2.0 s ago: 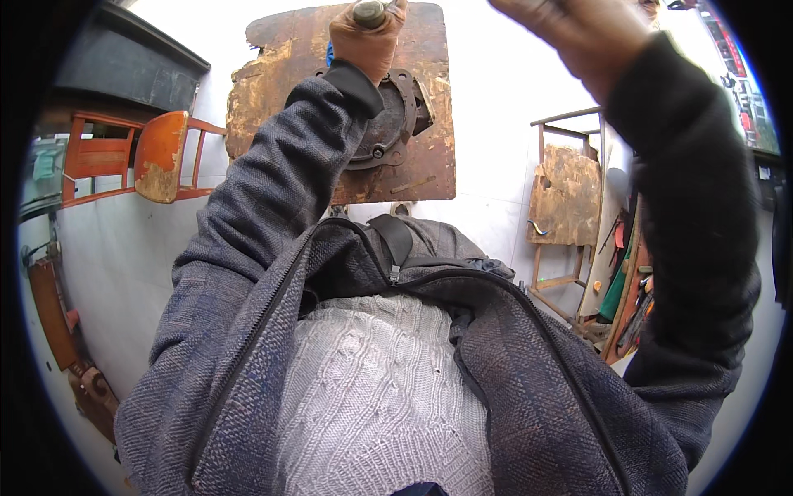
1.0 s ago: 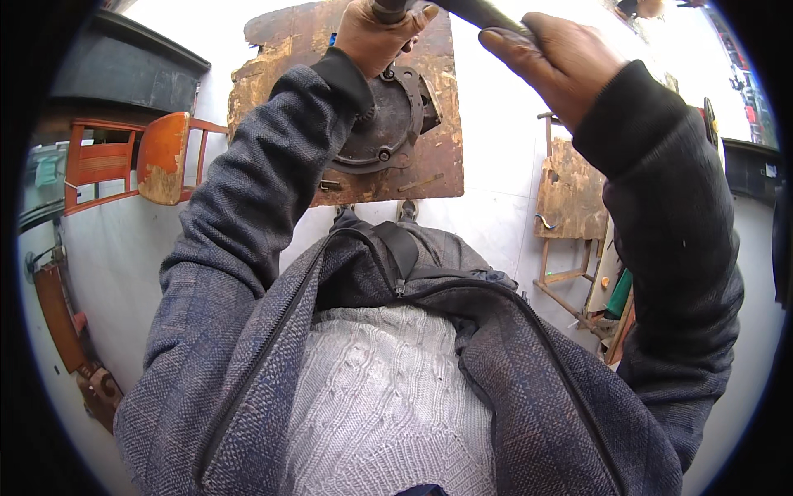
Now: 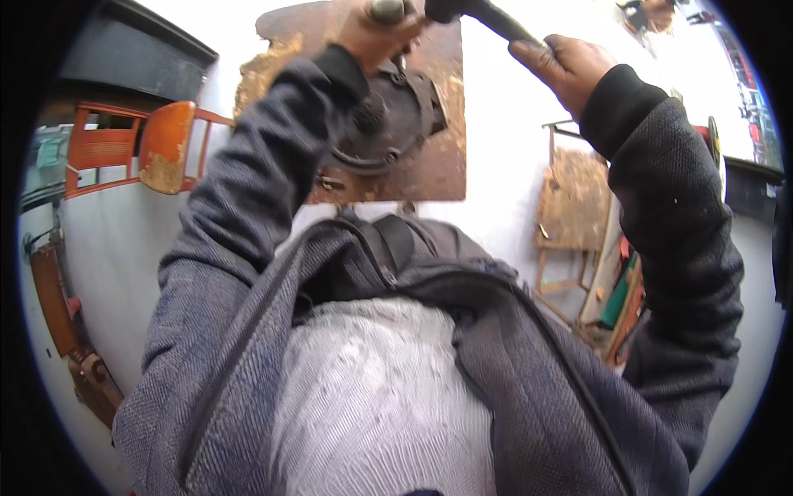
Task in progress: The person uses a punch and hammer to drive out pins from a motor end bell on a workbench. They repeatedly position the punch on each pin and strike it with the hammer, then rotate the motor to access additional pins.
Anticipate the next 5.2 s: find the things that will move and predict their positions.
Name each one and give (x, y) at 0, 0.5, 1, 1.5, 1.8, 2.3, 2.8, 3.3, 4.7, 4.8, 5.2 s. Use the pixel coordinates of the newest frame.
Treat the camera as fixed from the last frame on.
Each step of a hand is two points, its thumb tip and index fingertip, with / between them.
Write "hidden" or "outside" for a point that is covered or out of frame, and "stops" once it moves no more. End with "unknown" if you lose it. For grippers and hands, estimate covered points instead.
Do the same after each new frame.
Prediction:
small sledge hammer: (486, 15) (511, 207) (494, 236) (479, 261) (475, 271) (498, 249) (432, 173) hidden hidden hidden (496, 184)
steel punch driver: (387, 14) (351, 5) (377, 106) (386, 97) (403, 113) (397, 133) (370, 132) (372, 119) (404, 132) (410, 132) (421, 137)
left hand: (425, 16)/(419, 21) outside (404, 51)/(397, 65) (431, 104)/(414, 113) (445, 124)/(426, 134) (435, 149)/(417, 157) (413, 134)/(417, 125) (405, 131)/(398, 138) (439, 153)/(430, 164) (441, 148)/(436, 155) (449, 172)/(455, 155)
right hand: (495, 37)/(538, 66) (508, 230)/(515, 252) (491, 262)/(502, 277) (469, 290)/(473, 308) (462, 304)/(468, 319) (480, 309)/(498, 316) (431, 243)/(481, 229) (409, 381)/(488, 301) (563, 358)/(605, 259) (545, 315)/(564, 240) (497, 271)/(532, 254)

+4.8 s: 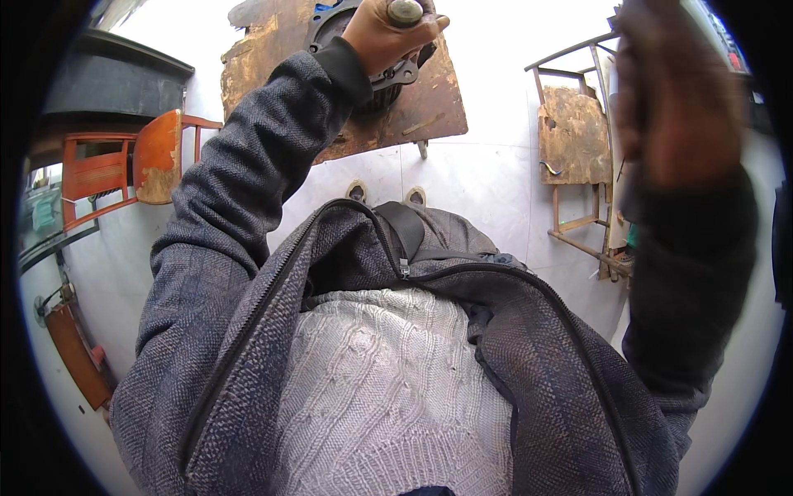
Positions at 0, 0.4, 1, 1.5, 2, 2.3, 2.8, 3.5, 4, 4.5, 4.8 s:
small sledge hammer: hidden (493, 21) (468, 26) (475, 40) (485, 39) (475, 19) (514, 86) (481, 179) (487, 179) (491, 178) (489, 185)
steel punch driver: (404, 15) (415, 18) (396, 25) (413, 55) (401, 20) (387, 19) (347, 38) (341, 29) (351, 25) stops
left hand: (435, 25)/(432, 29) (448, 43)/(449, 30) (430, 28)/(428, 30) (453, 57)/(441, 48) (429, 53)/(426, 51) (418, 49)/(432, 39) outside/(335, 6) outside/(343, 17) (364, 0)/(366, 10) (373, 10)/(376, 9) (378, 12)/(383, 14)
right hand: outside (523, 84)/(550, 96) (504, 91)/(543, 100) (535, 86)/(555, 100) (516, 105)/(556, 121) (506, 80)/(550, 95) (532, 134)/(547, 153) (492, 210)/(505, 225) (497, 212)/(511, 226) (499, 213)/(513, 227) (497, 220)/(511, 231)

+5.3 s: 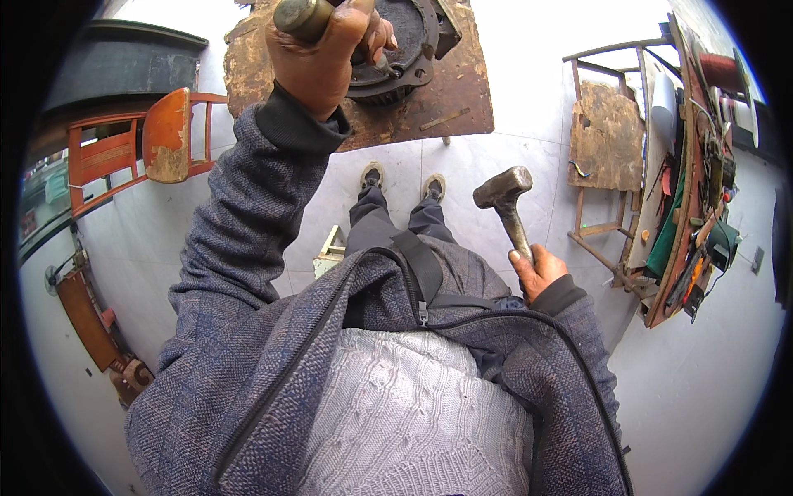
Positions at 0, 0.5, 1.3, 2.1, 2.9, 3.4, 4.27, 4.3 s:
small sledge hammer: (507, 208) (532, 174) (507, 44) (538, 53) (501, 51) (511, 38) (540, 85) (537, 89)
steel punch driver: (317, 25) (408, 16) (418, 39) (398, 9) (448, 62) (415, 43) (317, 23) (311, 26)
left hand: (362, 2)/(365, 4) (462, 21)/(461, 20) (469, 40)/(459, 37) (447, 16)/(439, 20) (491, 95)/(490, 67) (484, 70)/(489, 32) (366, 12)/(356, 18) (362, 15)/(356, 19)
right hand: (510, 254)/(525, 264) (539, 248)/(558, 251) (546, 168)/(595, 173) (572, 154)/(611, 161) (538, 187)/(596, 182) (529, 165)/(582, 160) (550, 142)/(566, 159) (541, 142)/(559, 156)

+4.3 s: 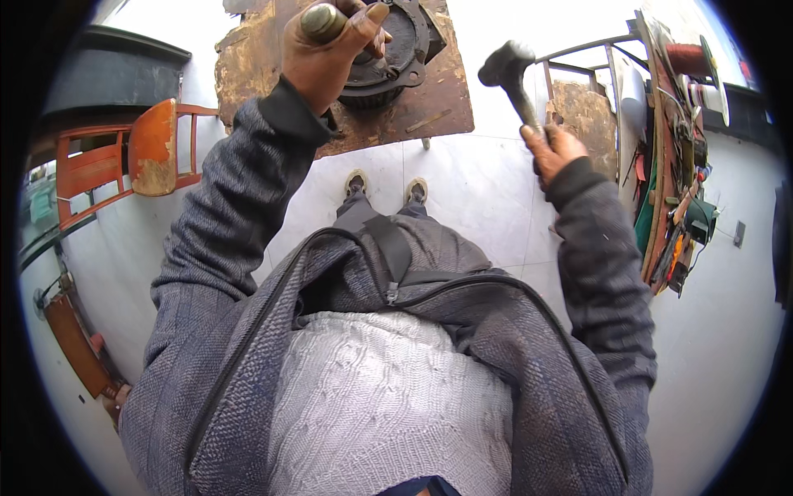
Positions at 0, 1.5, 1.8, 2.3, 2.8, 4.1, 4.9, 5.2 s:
small sledge hammer: (514, 87) (456, 132) (456, 132) (456, 132) (456, 132) (456, 132) (439, 88) (478, 77)
steel punch driver: (332, 27) (437, 66) (444, 80) (425, 80) (421, 74) hidden hidden (420, 35)
left hand: (377, 21)/(370, 24) (427, 85)/(445, 95) (413, 66)/(446, 75) (414, 71)/(441, 74) (410, 68)/(438, 67) (461, 33)/(446, 9) (457, 30)/(445, 34) (460, 38)/(442, 50)
right hand: (522, 131)/(537, 144) (479, 81)/(446, 45) (491, 100)/(443, 58) (465, 78)/(413, 59) (448, 72)/(414, 55) (343, 35)/outside (448, 123)/(462, 113) (475, 114)/(479, 124)

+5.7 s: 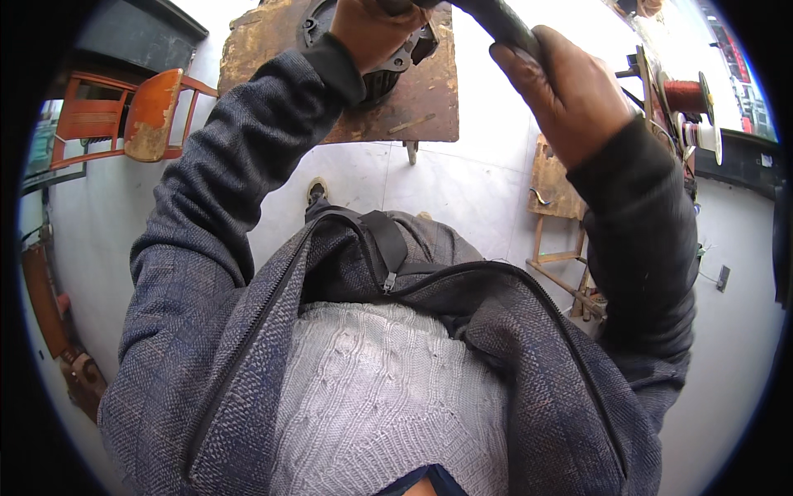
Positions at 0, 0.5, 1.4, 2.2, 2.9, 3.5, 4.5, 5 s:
small sledge hammer: (489, 15) (485, 24) (439, 3) outside (454, 16) (475, 31) (445, 6) outside
steel punch driver: (394, 6) (405, 15) (397, 10) outside (389, 10) (373, 6) outside outside
left hand: outside/(427, 5) (444, 14)/(434, 19) (438, 5)/(433, 9) (411, 19)/(414, 13) outside/(416, 11) outside (395, 7)/(394, 10) (412, 0)/outside
right hand: (515, 65)/(534, 72) (503, 52)/(528, 61) (506, 54)/(539, 66) (466, 33)/(499, 36) (580, 38)/outside (464, 39)/(496, 77) (467, 45)/(510, 70) (441, 32)/(492, 55)

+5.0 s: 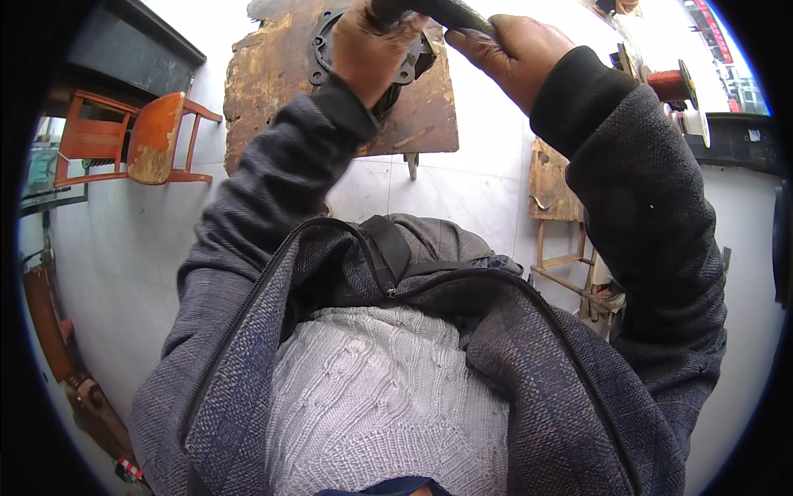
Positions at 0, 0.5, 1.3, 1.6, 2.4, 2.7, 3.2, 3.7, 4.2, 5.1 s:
small sledge hammer: (440, 10) (430, 13) outside (469, 120) (464, 225) (463, 204) (442, 120) (432, 109) (431, 89) (431, 93)
steel punch driver: (379, 17) (376, 20) (378, 13) (372, 18) (261, 106) (283, 97) (280, 115) hidden hidden hidden
left hand: (419, 18)/(417, 11) (406, 14)/(407, 21) (410, 26)/(413, 30) (400, 26)/(392, 24) (271, 108)/(261, 107) (283, 106)/(274, 99) (283, 113)/(273, 103) (362, 51)/(369, 16) (361, 46)/(358, 34) (364, 52)/(333, 46)
right hand: (449, 44)/(491, 63) (430, 36)/(466, 50) (456, 41)/(509, 62) (485, 143)/(516, 150) (469, 247)/(484, 251) (473, 222)/(486, 225) (451, 151)/(455, 128) (463, 157)/(464, 137) (443, 107)/(447, 107) (442, 107)/(438, 110)

